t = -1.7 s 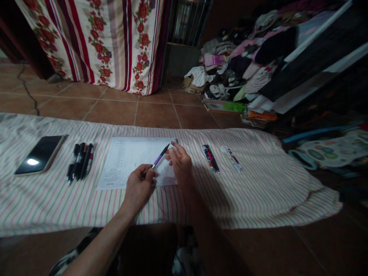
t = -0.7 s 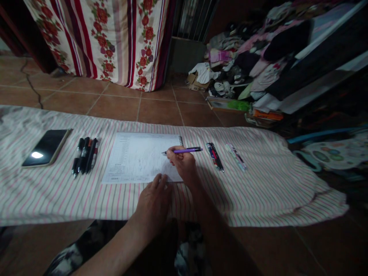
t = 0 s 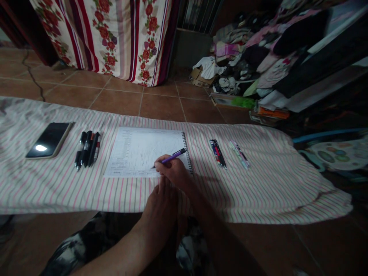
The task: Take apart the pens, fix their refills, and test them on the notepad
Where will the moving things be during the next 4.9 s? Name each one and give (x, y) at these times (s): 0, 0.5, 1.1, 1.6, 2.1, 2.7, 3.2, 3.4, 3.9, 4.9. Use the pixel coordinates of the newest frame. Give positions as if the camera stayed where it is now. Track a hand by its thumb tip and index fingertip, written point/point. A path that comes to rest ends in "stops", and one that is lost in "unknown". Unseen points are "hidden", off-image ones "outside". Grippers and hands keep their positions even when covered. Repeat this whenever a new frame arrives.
purple pen: (170, 159) (163, 162) (160, 161) (165, 159) (164, 158) (163, 159) (172, 154) (177, 150) (174, 158) (174, 161)
left hand: (173, 203)/(175, 184) (172, 204)/(176, 189) (173, 206)/(178, 190) (172, 204)/(177, 189) (172, 204)/(177, 191) (171, 204)/(175, 192) (171, 198)/(179, 184) (168, 191)/(172, 191) (172, 175)/(168, 177) (174, 175)/(169, 184)
right hand: (156, 164)/(156, 166) (149, 167)/(148, 168) (148, 166)/(146, 166) (151, 162)/(149, 164) (153, 163)/(151, 166) (153, 164)/(151, 166) (160, 155)/(158, 160) (164, 151)/(163, 155) (168, 153)/(165, 147) (175, 153)/(172, 145)

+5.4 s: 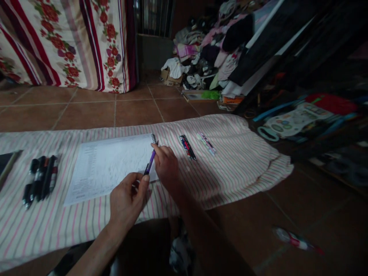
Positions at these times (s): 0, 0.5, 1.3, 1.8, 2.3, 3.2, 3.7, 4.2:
purple pen: (150, 163) (190, 140) (194, 142) (192, 145) (191, 146) (190, 144) (188, 145) (185, 144)
left hand: (147, 176)/(145, 183) (151, 175)/(151, 183) (152, 177)/(152, 186) (152, 177)/(152, 186) unknown
right hand: (156, 153)/(151, 144) (189, 142)/(188, 138) (197, 149)/(199, 149) (196, 151)/(196, 150) (196, 151)/(195, 151) (187, 145)/(186, 144) (182, 144)/(180, 143) (178, 144)/(177, 142)

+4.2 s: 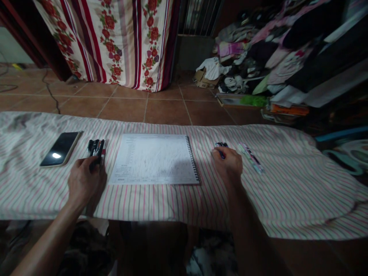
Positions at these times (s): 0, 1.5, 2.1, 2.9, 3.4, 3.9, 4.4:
purple pen: (224, 154) (234, 158) stops
black pen: (99, 156) (154, 152) (157, 154) hidden hidden hidden hidden
left hand: (98, 164)/(97, 157) (163, 158)/(163, 155) (171, 158)/(168, 154) unknown
right hand: (217, 152)/(214, 150) (182, 152)/(178, 152) (175, 156)/(173, 155) unknown

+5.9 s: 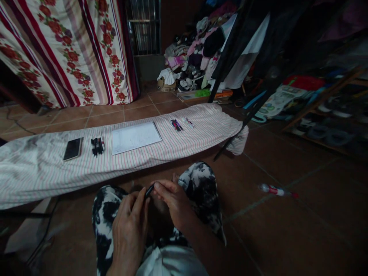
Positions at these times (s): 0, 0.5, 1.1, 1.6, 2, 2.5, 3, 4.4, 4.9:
left hand: (147, 201)/(146, 188) (148, 204)/(147, 192) (146, 205)/(146, 196) (146, 200)/(149, 192) (147, 204)/(144, 189) (136, 199)/(144, 194) (132, 202)/(141, 196) (151, 210)/(154, 202) (146, 206)/(145, 196)
right hand: (154, 183)/(151, 184) (152, 186)/(151, 190) (151, 187)/(149, 189) (151, 186)/(145, 182) (153, 184)/(149, 180) (161, 174)/(158, 170) (163, 171)/(162, 168) unknown

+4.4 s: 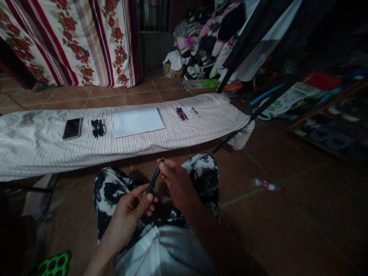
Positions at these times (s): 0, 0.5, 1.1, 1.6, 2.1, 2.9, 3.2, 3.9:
left hand: (156, 193)/(157, 187) (150, 189)/(148, 180) (154, 189)/(155, 198) (154, 190)/(155, 193) (152, 190)/(153, 191) (153, 188)/(156, 195) (155, 189)/(157, 197) (154, 188)/(156, 199)

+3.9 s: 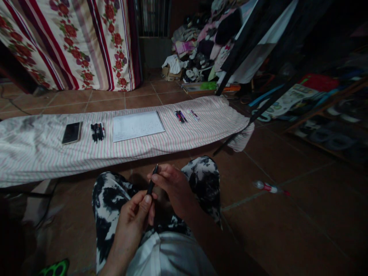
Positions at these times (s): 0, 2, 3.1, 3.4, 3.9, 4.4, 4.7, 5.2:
black pen: (151, 186) (146, 192) (138, 191) (140, 193) (138, 188) (137, 186) (138, 188) (141, 190)
left hand: (154, 195)/(156, 205) (146, 201)/(155, 199) (142, 194)/(142, 185) (144, 195)/(145, 191) (142, 191)/(143, 185) (139, 193)/(139, 180) (139, 194)/(140, 182) (141, 197)/(140, 187)
right hand: (152, 176)/(154, 174) (150, 176)/(148, 180) (145, 177)/(143, 177) (147, 179)/(143, 180) (147, 173)/(139, 174) (147, 173)/(143, 173) (148, 174)/(153, 189) (146, 176)/(162, 189)

